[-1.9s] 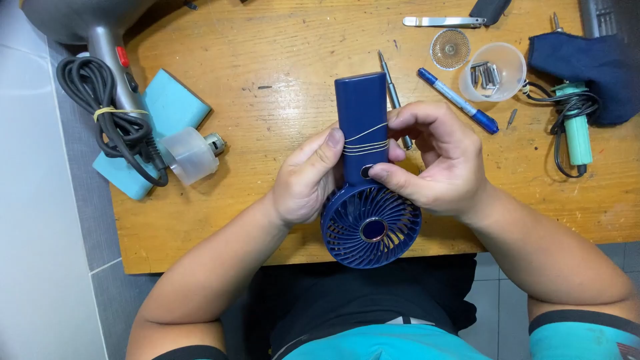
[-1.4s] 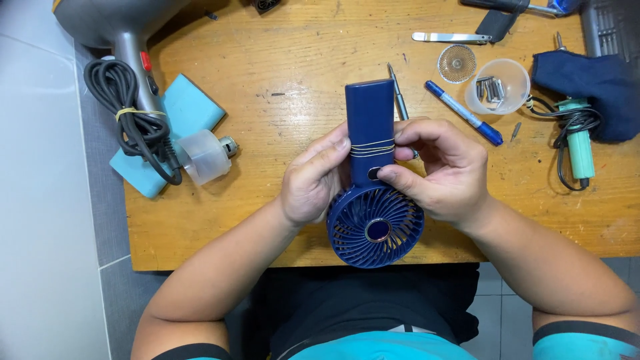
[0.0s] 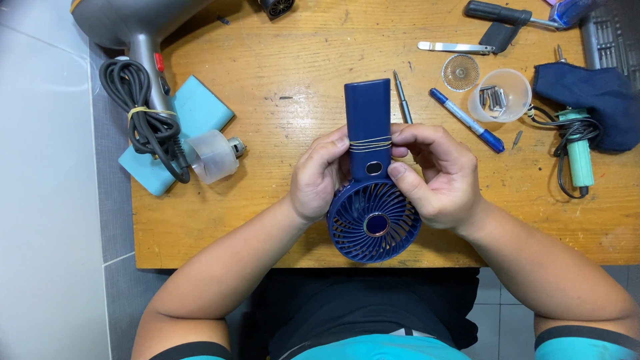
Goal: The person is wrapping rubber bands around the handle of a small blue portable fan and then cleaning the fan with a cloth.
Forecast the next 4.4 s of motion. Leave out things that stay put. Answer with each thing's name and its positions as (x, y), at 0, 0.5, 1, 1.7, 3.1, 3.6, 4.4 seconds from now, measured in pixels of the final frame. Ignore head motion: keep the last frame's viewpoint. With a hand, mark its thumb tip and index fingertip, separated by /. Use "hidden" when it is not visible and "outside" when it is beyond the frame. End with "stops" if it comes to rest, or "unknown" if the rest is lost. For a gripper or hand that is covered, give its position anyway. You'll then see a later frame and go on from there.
small blue portable fan: (372, 177) (373, 176) (374, 175) (379, 174) (378, 174) (378, 175) (349, 129)
yellow rubber band: (370, 144) (371, 143) (372, 144) (380, 142) (378, 145) (377, 147) (332, 101)
left hand: (350, 138)/(381, 112) (353, 137)/(387, 109) (353, 134)/(385, 106) (361, 140)/(392, 122) (361, 153)/(384, 120) (356, 148)/(382, 118) (320, 119)/(333, 85)
right hand: (390, 166)/(394, 140) (388, 161)/(391, 141) (391, 161)/(395, 143) (403, 149)/(402, 138) (400, 145)/(394, 146) (400, 146)/(400, 138) (399, 157)/(395, 112)

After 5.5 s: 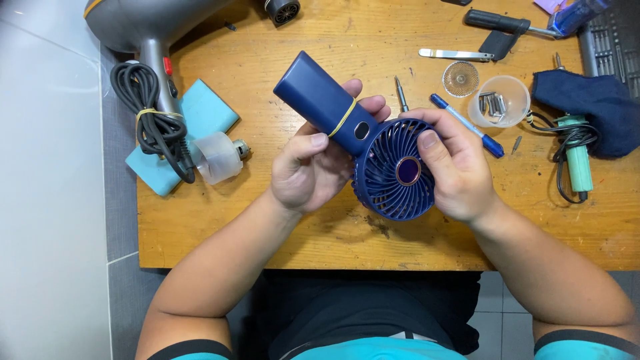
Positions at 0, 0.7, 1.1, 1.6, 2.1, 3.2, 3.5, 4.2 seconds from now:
small blue portable fan: (362, 140) (360, 142) (360, 142) (362, 141) (374, 122) (385, 162) (369, 163) (370, 163)
yellow rubber band: (343, 119) (341, 121) (342, 122) (344, 120) (356, 101) (385, 133) (375, 130) (371, 137)
left hand: (326, 139)/(355, 87) (325, 145)/(355, 90) (324, 142)/(355, 89) (329, 146)/(356, 91) (329, 123)/(346, 91) (370, 139)/(381, 106) (364, 134)/(376, 123) (367, 144)/(379, 129)
right hand: (421, 134)/(403, 120) (421, 136)/(404, 122) (420, 136)/(403, 122) (420, 133)/(402, 121) (440, 139)/(444, 105) (418, 129)/(417, 114) (520, 82)/(525, 79) (488, 111)/(490, 112)

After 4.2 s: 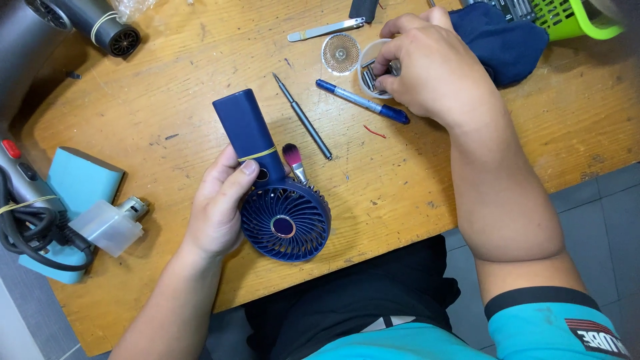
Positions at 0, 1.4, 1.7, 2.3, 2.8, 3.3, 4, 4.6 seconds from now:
small blue portable fan: (268, 182) (276, 186) (276, 188) (273, 193) (258, 214) (257, 218) (256, 215) (267, 236)
yellow rubber band: (259, 155) (270, 159) (271, 159) (271, 161) (246, 189) (238, 194) (235, 190) (265, 220)
yellow rubber band: hidden hidden hidden (309, 129) (309, 145) (294, 144) (293, 151) (316, 160)
left hand: (255, 167)/(268, 142) (259, 169)/(275, 143) (258, 166)/(274, 143) (252, 161)/(280, 153) (273, 192)/(271, 190) (273, 190)/(272, 190) (270, 193)/(281, 160) (298, 233)/(283, 220)
right hand: (379, 81)/(382, 82) (384, 72)/(386, 85) (400, 53)/(398, 54) (313, 125)/(312, 122) (312, 136)/(306, 141) (297, 146)/(298, 119) (310, 139)/(309, 126) (311, 186)/(282, 89)

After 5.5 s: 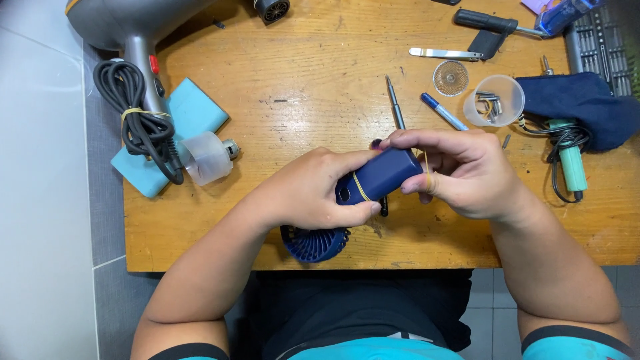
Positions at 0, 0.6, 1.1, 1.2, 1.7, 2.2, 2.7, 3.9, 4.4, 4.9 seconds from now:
small blue portable fan: (346, 199) (361, 156) (343, 160) (345, 161) (347, 158) (327, 139) (327, 145) (334, 155) (324, 162) (321, 161)
yellow rubber band: (359, 187) (374, 151) (364, 172) (368, 172) (369, 175) (339, 140) (327, 144) (357, 146) hidden hidden
yellow rubber band: (427, 168) (448, 182) (421, 163) (409, 165) (391, 170) (366, 136) (355, 146) (384, 160) (367, 152) (364, 146)
left hand: (376, 209)/(393, 164) (393, 187)/(372, 112) (378, 181)/(381, 128) (383, 181)/(379, 133) (380, 170)/(391, 138) (366, 150)/(349, 102) (357, 162)/(340, 103) (374, 161)/(380, 133) (357, 164)/(361, 130) (364, 159)/(357, 123)
right hand: (406, 188)/(395, 145) (419, 184)/(436, 132) (392, 200)/(425, 115) (391, 198)/(422, 113) (372, 194)/(397, 109) (389, 196)/(411, 195) (418, 174)/(443, 198) (574, 172)/(395, 137) (363, 254)/(356, 182) (390, 247)/(370, 184)

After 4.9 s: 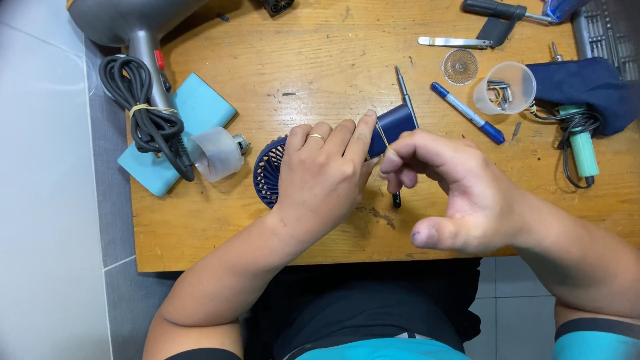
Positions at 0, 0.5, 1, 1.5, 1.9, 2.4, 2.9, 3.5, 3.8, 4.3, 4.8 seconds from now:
small blue portable fan: (334, 154) (338, 162) (351, 212) (362, 216) (369, 214) (360, 174) (360, 180) (372, 172) (356, 149) (346, 147) (345, 146)
yellow rubber band: hidden hidden (377, 228) (364, 212) (373, 204) (363, 162) (356, 163) (367, 165) (370, 155) stops
yellow rubber band: (383, 135) (386, 143) (400, 230) (383, 223) (395, 210) (389, 161) (377, 163) (382, 160) (392, 144) (387, 147) (388, 147)
left hand: (377, 150)/(369, 114) (376, 159)/(378, 126) (384, 246)/(389, 218) (364, 252)/(408, 199) (378, 235)/(415, 179) (381, 182)/(398, 124) (371, 187)/(389, 124) (389, 193)/(386, 124) (390, 167)/(384, 123) (395, 165)/(387, 123) (389, 159)/(387, 124)
right hand: (416, 236)/(388, 174) (387, 191)/(384, 177) (377, 204)/(436, 187) (612, 228)/(406, 151) (580, 275)/(416, 179) (429, 316)/(377, 195) (429, 202)/(417, 166) (453, 151)/(461, 132) (425, 183)/(441, 96) (402, 178)/(408, 121) (404, 175)/(411, 119)

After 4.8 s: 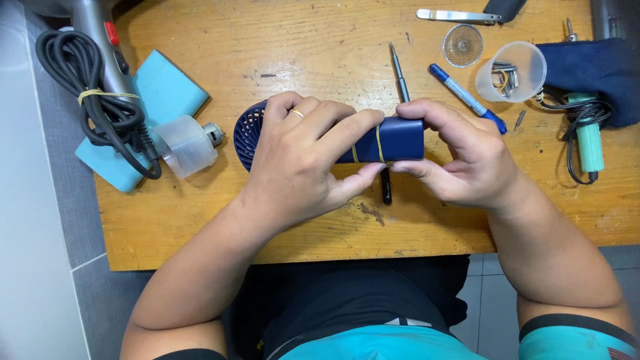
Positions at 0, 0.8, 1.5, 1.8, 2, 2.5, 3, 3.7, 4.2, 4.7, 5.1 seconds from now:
small blue portable fan: (331, 140) (334, 144) (367, 189) (367, 191) (368, 194) (370, 185) (384, 180) (387, 174) (385, 178) (383, 176) (376, 171)
yellow rubber band: (355, 153) (350, 156) (368, 168) (367, 171) (369, 176) (367, 174) (383, 173) hidden hidden hidden (377, 145)
yellow rubber band: (379, 144) (373, 145) (372, 140) (372, 144) (374, 152) (377, 152) (386, 150) (397, 143) (391, 142) (386, 137) (380, 120)
left hand: (380, 157)/(378, 117) (390, 170)/(373, 118) (343, 126)/(402, 145) (350, 138)/(396, 123) (354, 149)/(398, 136) (361, 149)/(395, 129) (378, 160)/(388, 101) (388, 163)/(383, 142) (381, 159)/(377, 147) (372, 147)/(372, 138) (356, 133)/(352, 114)
right hand: (397, 173)/(407, 110) (395, 176)/(404, 104) (395, 159)/(415, 134) (392, 158)/(401, 142) (392, 160)/(402, 151) (382, 164)/(395, 149) (398, 168)/(406, 148) (407, 154)/(417, 143) (400, 150)/(407, 139) (402, 137)/(403, 139) (395, 144)/(398, 141)

